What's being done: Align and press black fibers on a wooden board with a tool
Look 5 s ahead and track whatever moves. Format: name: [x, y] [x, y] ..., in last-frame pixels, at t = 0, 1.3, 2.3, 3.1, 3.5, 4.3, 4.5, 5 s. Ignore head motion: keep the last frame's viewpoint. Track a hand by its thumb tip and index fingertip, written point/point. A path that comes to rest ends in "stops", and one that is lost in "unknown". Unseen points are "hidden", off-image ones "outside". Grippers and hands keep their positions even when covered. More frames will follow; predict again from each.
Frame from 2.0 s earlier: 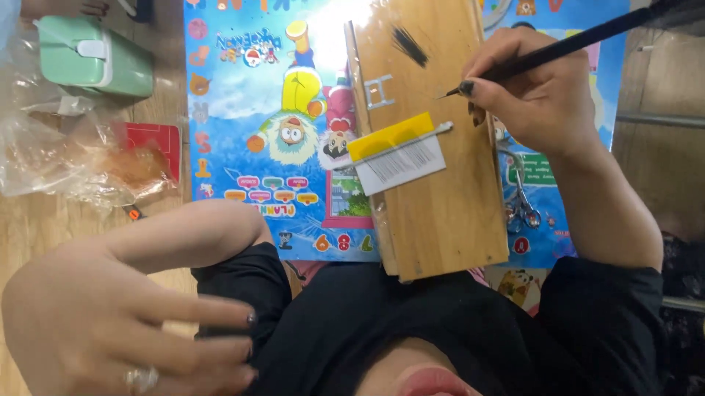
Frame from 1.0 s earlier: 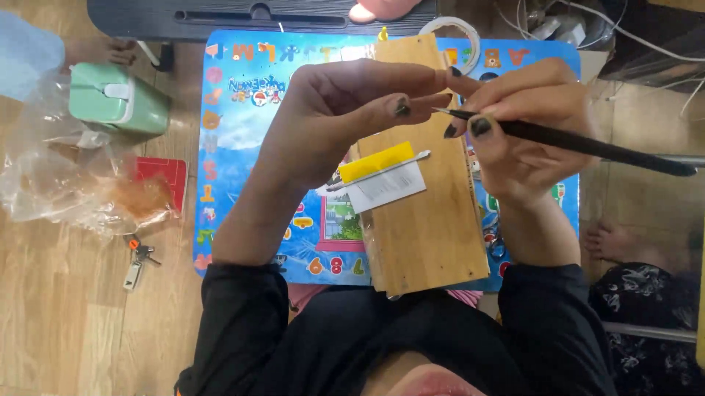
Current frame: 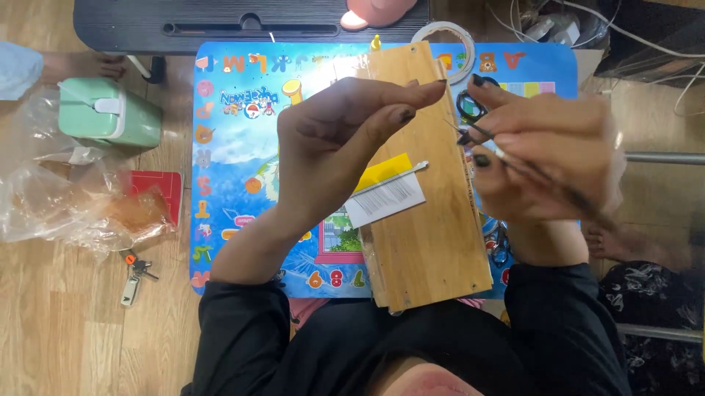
black tweezers: [545, 181] [486, 204] [473, 187] [479, 188] [481, 192] [482, 194] [482, 194] [490, 196]
left hand: [406, 113]/[420, 98] [398, 104]/[404, 92] [399, 105]/[410, 87] [397, 103]/[406, 89] [392, 106]/[404, 92] [397, 107]/[406, 91] [400, 107]/[407, 93] [407, 111]/[415, 95]
right hand: [496, 138]/[509, 144] [444, 156]/[475, 158] [430, 140]/[451, 146] [438, 139]/[454, 148] [442, 141]/[457, 150] [427, 156]/[458, 148] [428, 154]/[457, 150] [440, 149]/[463, 154]

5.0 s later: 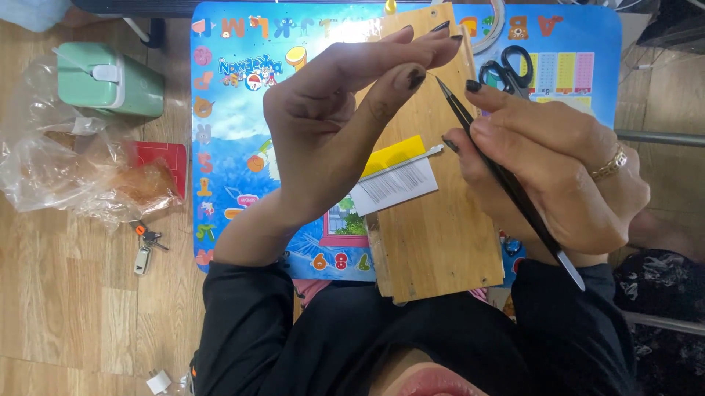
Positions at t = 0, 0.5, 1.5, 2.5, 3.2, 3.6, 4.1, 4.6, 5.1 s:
black tweezers: [510, 185] [534, 160] [555, 143] [512, 159] [503, 159] [503, 156] [500, 157] stops
left hand: [414, 77]/[425, 56] [158, 144]/[152, 119] [210, 178]/[222, 178] [417, 186]/[381, 173] [418, 183]/[388, 177] [420, 183]/[409, 162] [420, 182]/[413, 164] stops
right hand: [454, 125]/[482, 132] [442, 136]/[456, 140] [461, 152]/[476, 152] [453, 172]/[462, 168] [455, 178]/[461, 168] [455, 175]/[457, 165] stops

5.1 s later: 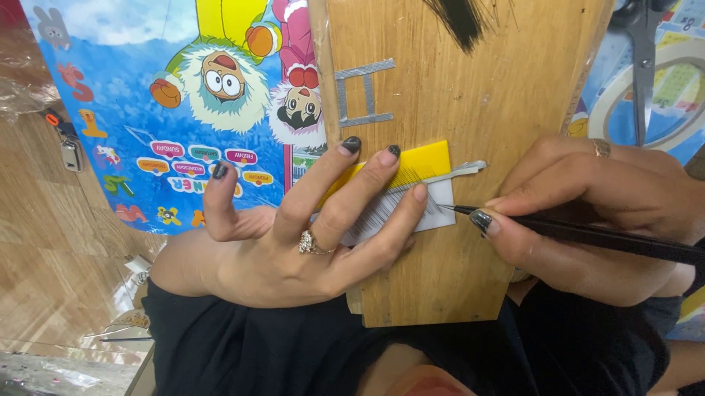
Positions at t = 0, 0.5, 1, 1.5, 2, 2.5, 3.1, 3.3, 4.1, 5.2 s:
black tweezers: [586, 234] [588, 234] [622, 212] outside outside outside outside outside [587, 121] [690, 167]
left hand: [426, 212]/[418, 189] [423, 211]/[420, 188] [418, 223]/[401, 191] [418, 257]/[385, 183] [241, 253]/[245, 240] [265, 300]/[278, 251] [287, 266]/[292, 228] [286, 262]/[291, 225] [297, 257]/[297, 224] [410, 183]/[390, 121]
right hand: [482, 218]/[492, 214] [483, 220]/[492, 214] [514, 202]/[534, 180] [611, 296]/[640, 291] outside outside outside [554, 19]/[582, 40] [435, 77]/[458, 102] [545, 129]/[577, 145]

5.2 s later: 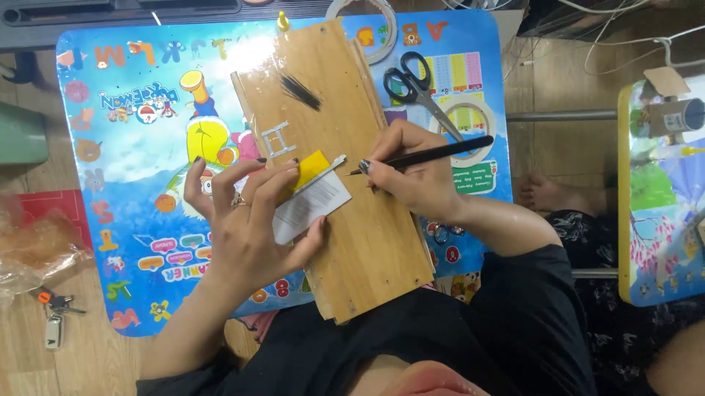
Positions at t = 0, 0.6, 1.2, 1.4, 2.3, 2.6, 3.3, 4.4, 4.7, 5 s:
black tweezers: [422, 156] [423, 163] [415, 164] [411, 162] [406, 163] [405, 163] [397, 110] [402, 115] [413, 115] [399, 102]
left hand: [321, 212]/[293, 178] [319, 210]/[288, 183] [306, 201]/[298, 188] [306, 197]/[302, 183] [302, 198]/[316, 175] [301, 199]/[315, 175] [312, 210]/[296, 176] [307, 213]/[290, 181] [304, 210]/[288, 185] [307, 213]/[287, 186]
right hand: [364, 163]/[377, 164] [365, 170]/[374, 167] [367, 182]/[371, 171] [364, 182]/[368, 170] [362, 181]/[365, 170] [361, 180]/[366, 171] [346, 99]/[357, 93] [346, 108]/[358, 108] [358, 106]/[367, 106] [336, 97]/[348, 92]

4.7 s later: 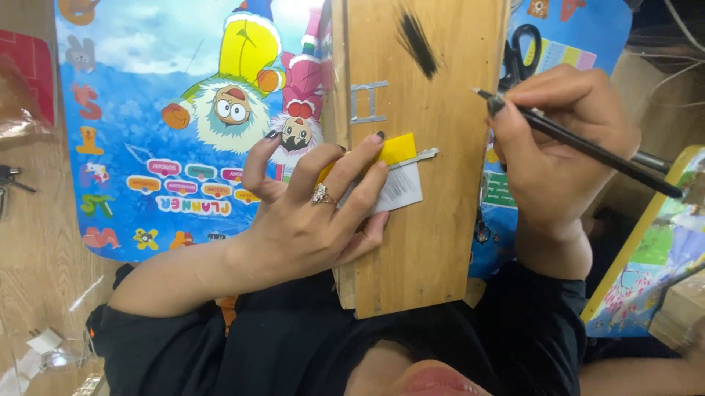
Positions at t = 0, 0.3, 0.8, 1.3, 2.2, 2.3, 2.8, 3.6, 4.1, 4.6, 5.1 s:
black tweezers: [578, 143] [563, 115] [562, 117] [542, 142] [526, 143] [523, 142] [523, 142] [533, 147] [549, 182] [535, 178] [531, 178]
left hand: [382, 202]/[377, 167] [384, 206]/[376, 169] [383, 206]/[376, 171] [386, 207]/[379, 170] [389, 204]/[381, 169] [389, 204]/[382, 170] [389, 205]/[381, 171] [387, 203]/[379, 168] [399, 190]/[398, 165] [399, 186]/[407, 169] [398, 188]/[406, 167]
right hand: [500, 96]/[516, 103] [475, 70]/[496, 71] [479, 67]/[496, 71] [447, 112]/[466, 111] [428, 124]/[447, 125] [426, 124]/[444, 124] [424, 125]/[443, 118] [440, 128]/[460, 125] [473, 174]/[484, 166] [460, 176]/[472, 167] [460, 176]/[467, 168]

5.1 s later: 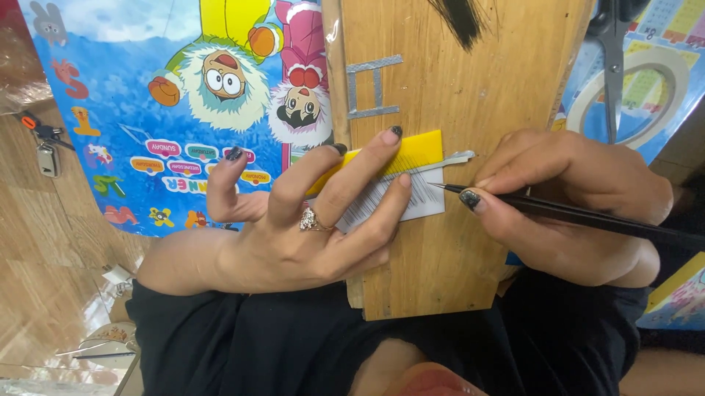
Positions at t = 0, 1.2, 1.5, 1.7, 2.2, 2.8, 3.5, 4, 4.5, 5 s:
black tweezers: [575, 215] [566, 214] [563, 212] [559, 212] [558, 215] [633, 201] [636, 164] [623, 171] [622, 164] [624, 150]
left hand: [385, 210]/[396, 185] [379, 208]/[397, 182] [391, 200]/[401, 175] [392, 192]/[409, 171] [389, 200]/[407, 171] [401, 200]/[426, 160] [445, 229]/[461, 158] [416, 247]/[457, 187] [376, 381]/[346, 382] [212, 48]/[216, 98]
right hand: [473, 195]/[483, 187] [474, 198]/[477, 187] [474, 198]/[476, 183] [470, 196]/[475, 185] [464, 198]/[473, 186] [506, 175]/[528, 160] [536, 153]/[550, 155] [534, 164]/[545, 163] [531, 157]/[540, 155] [519, 142]/[534, 132]

